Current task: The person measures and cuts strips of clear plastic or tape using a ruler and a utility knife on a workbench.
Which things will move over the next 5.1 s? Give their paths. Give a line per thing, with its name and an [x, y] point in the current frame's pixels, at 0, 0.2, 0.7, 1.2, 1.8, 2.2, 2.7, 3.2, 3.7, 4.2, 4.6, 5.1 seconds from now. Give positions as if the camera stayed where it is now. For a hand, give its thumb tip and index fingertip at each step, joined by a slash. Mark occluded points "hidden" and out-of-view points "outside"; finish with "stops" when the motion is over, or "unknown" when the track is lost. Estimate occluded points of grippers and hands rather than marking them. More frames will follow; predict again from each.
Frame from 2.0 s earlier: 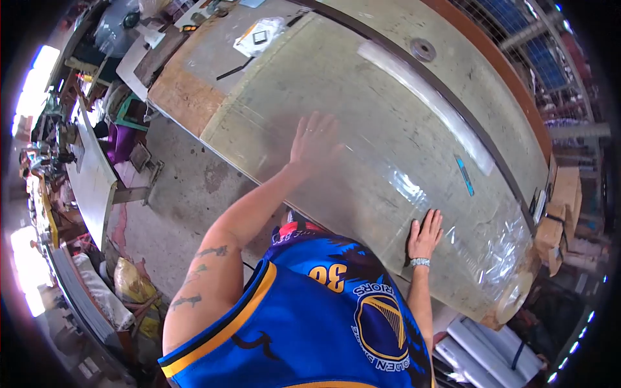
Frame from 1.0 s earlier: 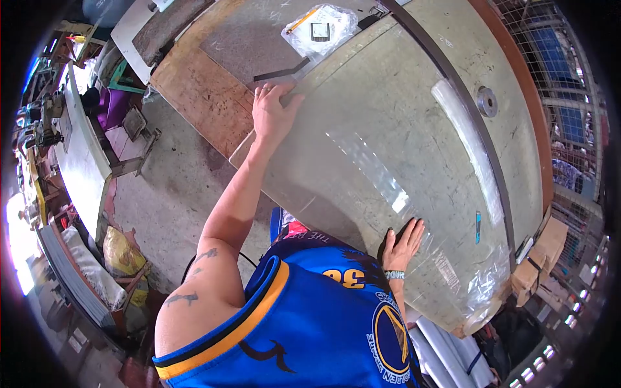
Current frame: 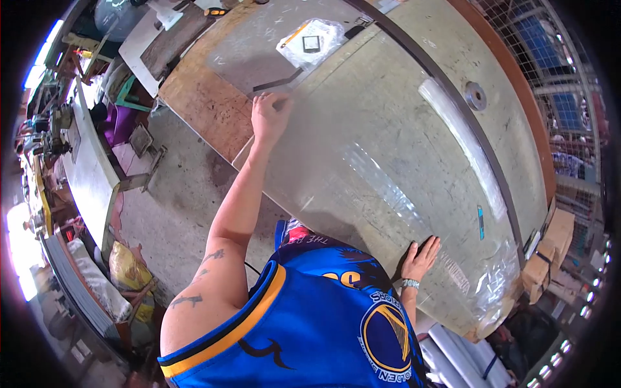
blue utility knife: [480, 222] [480, 222] [480, 222] [480, 222] [480, 222] [480, 222] [480, 222] [480, 222] [481, 223] [474, 256] [483, 264] [466, 293]
clear plastic strip: [349, 157] [351, 158] [375, 176] [395, 197] [405, 195] [418, 212] [428, 232] [434, 214] [437, 239] [438, 242] [435, 246] [424, 230]
left hand: [289, 101]/[286, 96] [292, 103]/[288, 97] [294, 100]/[291, 94] [287, 95]/[282, 90] [284, 92]/[276, 83] [443, 245]/[454, 250] [439, 241]/[447, 248] [439, 241]/[448, 250] [438, 242]/[447, 250] [437, 243]/[447, 250] [442, 241]/[447, 249] [438, 238]/[445, 246]

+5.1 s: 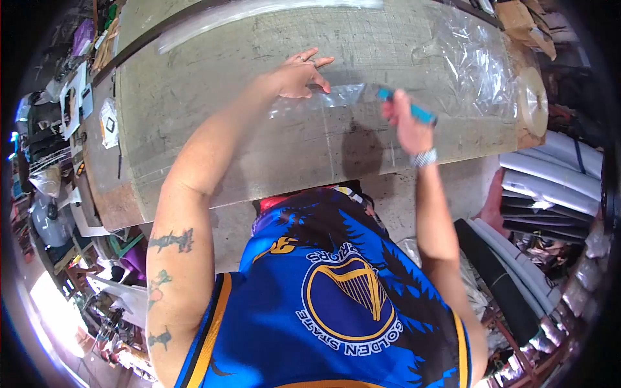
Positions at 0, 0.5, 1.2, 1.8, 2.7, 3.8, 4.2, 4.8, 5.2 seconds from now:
blue utility knife: [408, 107] [340, 117] [335, 108] [408, 133] hidden [398, 120] stops
clear plastic strip: [277, 109] [287, 104] [292, 100] [294, 102] [277, 109] [245, 15] [263, 11] [271, 5] [271, 5]
left hand: [305, 96]/[327, 90] [304, 95]/[326, 90] [304, 93]/[328, 89] [296, 95]/[311, 73] [300, 114]/[294, 101] [163, 45]/[153, 48] [162, 43]/[156, 45] [201, 49]/[188, 50] [329, 87]/[316, 64]
right hand: [397, 93]/[385, 102] [331, 108]/[330, 104] [325, 101]/[326, 101] [412, 123]/[390, 121] [327, 90]/[327, 90] [374, 1]/[376, 1] outside/[387, 1] [406, 94]/[413, 96] [407, 136]/[413, 132]

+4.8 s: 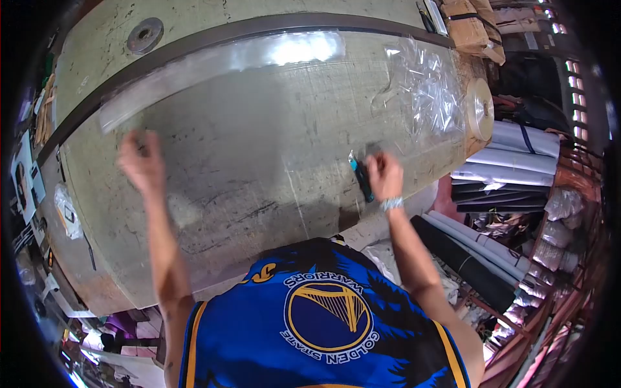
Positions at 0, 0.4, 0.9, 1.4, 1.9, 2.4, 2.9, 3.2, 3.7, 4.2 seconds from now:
blue utility knife: [360, 177] [357, 176] [311, 92] [314, 98] stops
clear plastic strip: hidden [329, 158] [296, 191] [242, 195] [159, 214] [181, 190] [207, 177] [210, 156] [218, 146] [223, 161]
left hand: [152, 132]/[136, 132] [296, 164]/[282, 143] [258, 229]/[235, 225] [224, 233]/[202, 222] [124, 255]/[113, 249] [116, 255]/[106, 248] [119, 254]/[107, 250] stops
right hand: [370, 158]/[376, 156] [370, 190]/[375, 186] [331, 96]/[332, 91] [310, 198]/[307, 173] [245, 202]/[242, 171] [300, 168]/[311, 144] [343, 118]/[358, 107] [421, 133]/[422, 141] [419, 138]/[424, 135] [339, 131]/[346, 109]

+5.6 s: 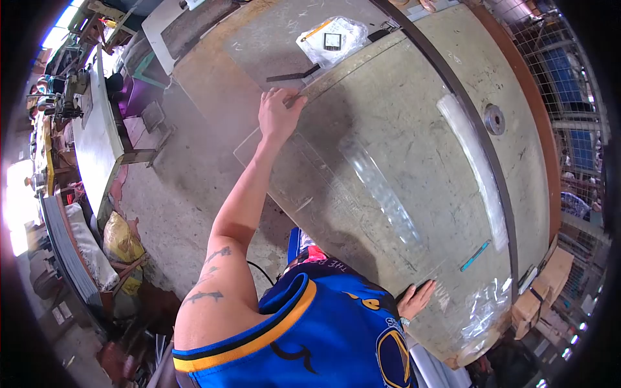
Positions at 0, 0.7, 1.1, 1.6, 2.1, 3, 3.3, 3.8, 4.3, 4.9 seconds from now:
blue utility knife: [475, 256] [475, 256] [475, 256] [475, 256] [475, 256] [477, 257] [469, 270] [466, 293] [433, 301] [436, 291]
clear plastic strip: [359, 165] [376, 190] [400, 220] [403, 217] [415, 231] [428, 255] stops
left hand: [303, 100]/[295, 93] [301, 101]/[295, 97] [297, 92]/[290, 87] [297, 90]/[292, 85] [428, 197]/[432, 172] [437, 265]/[443, 274] stops

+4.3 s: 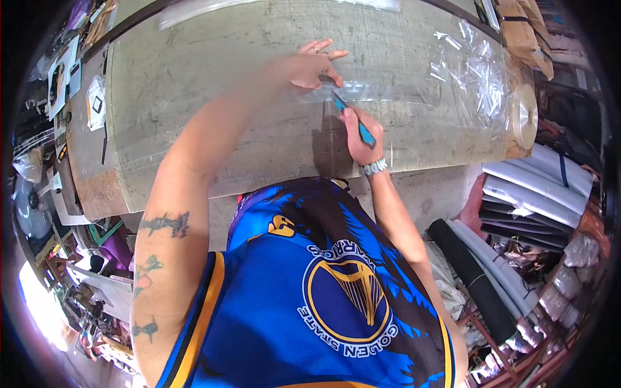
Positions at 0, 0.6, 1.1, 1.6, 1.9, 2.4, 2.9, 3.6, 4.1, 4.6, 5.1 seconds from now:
blue utility knife: [355, 120] [348, 109] [344, 102] [375, 138] [413, 101] [399, 101] [399, 101] [399, 101] [399, 101] [399, 101] [397, 95]
clear plastic strip: [296, 94] [294, 95] [297, 96] [300, 96] [257, 108] [259, 123] [286, 49] outside outside outside outside
left hand: [314, 87]/[338, 84] [314, 87]/[339, 84] [313, 87]/[339, 84] [307, 81]/[339, 86] [305, 106]/[309, 79] [340, 109]/[326, 104] [223, 74]/[219, 72] [167, 13]/[158, 12] [160, 15]/[152, 14] [156, 19]/[151, 17] [319, 66]/[321, 51]
right hand: [349, 112]/[347, 109] [343, 102]/[342, 99] [336, 94]/[338, 95] [370, 127]/[361, 134] [430, 110]/[407, 102] [353, 101]/[342, 99] [398, 19]/[396, 23] outside/[406, 4] [406, 6]/[405, 7] [408, 11]/[404, 5] [403, 113]/[411, 103]

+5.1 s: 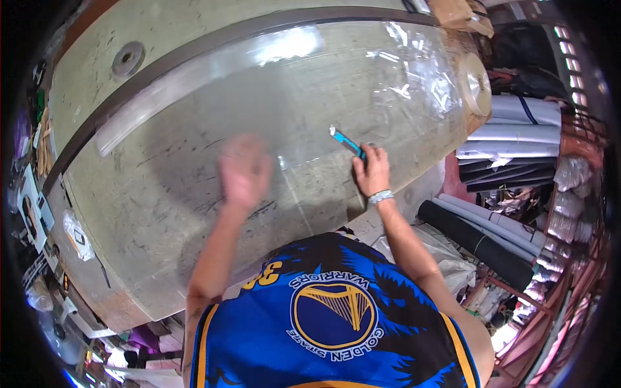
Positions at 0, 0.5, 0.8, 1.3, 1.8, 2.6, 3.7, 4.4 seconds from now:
blue utility knife: [347, 143] [362, 126] [309, 89] [318, 88] stops
long crumpled clear plastic film: [415, 80] [400, 92] [373, 106] [323, 145] [291, 156] [302, 170] [248, 172] [243, 176]
left hand: [266, 159]/[262, 144] [306, 195]/[292, 171] [273, 231]/[253, 216] [206, 253]/[188, 241] [154, 270]/[139, 260] [244, 228]/[241, 222] [122, 275]/[110, 280] [115, 277]/[107, 279]
right hand: [358, 160]/[364, 147] [376, 143]/[379, 141] [332, 97]/[331, 94] [310, 195]/[306, 171] [301, 198]/[299, 179] [324, 180]/[323, 182] [287, 178]/[292, 176] [286, 183]/[292, 180]

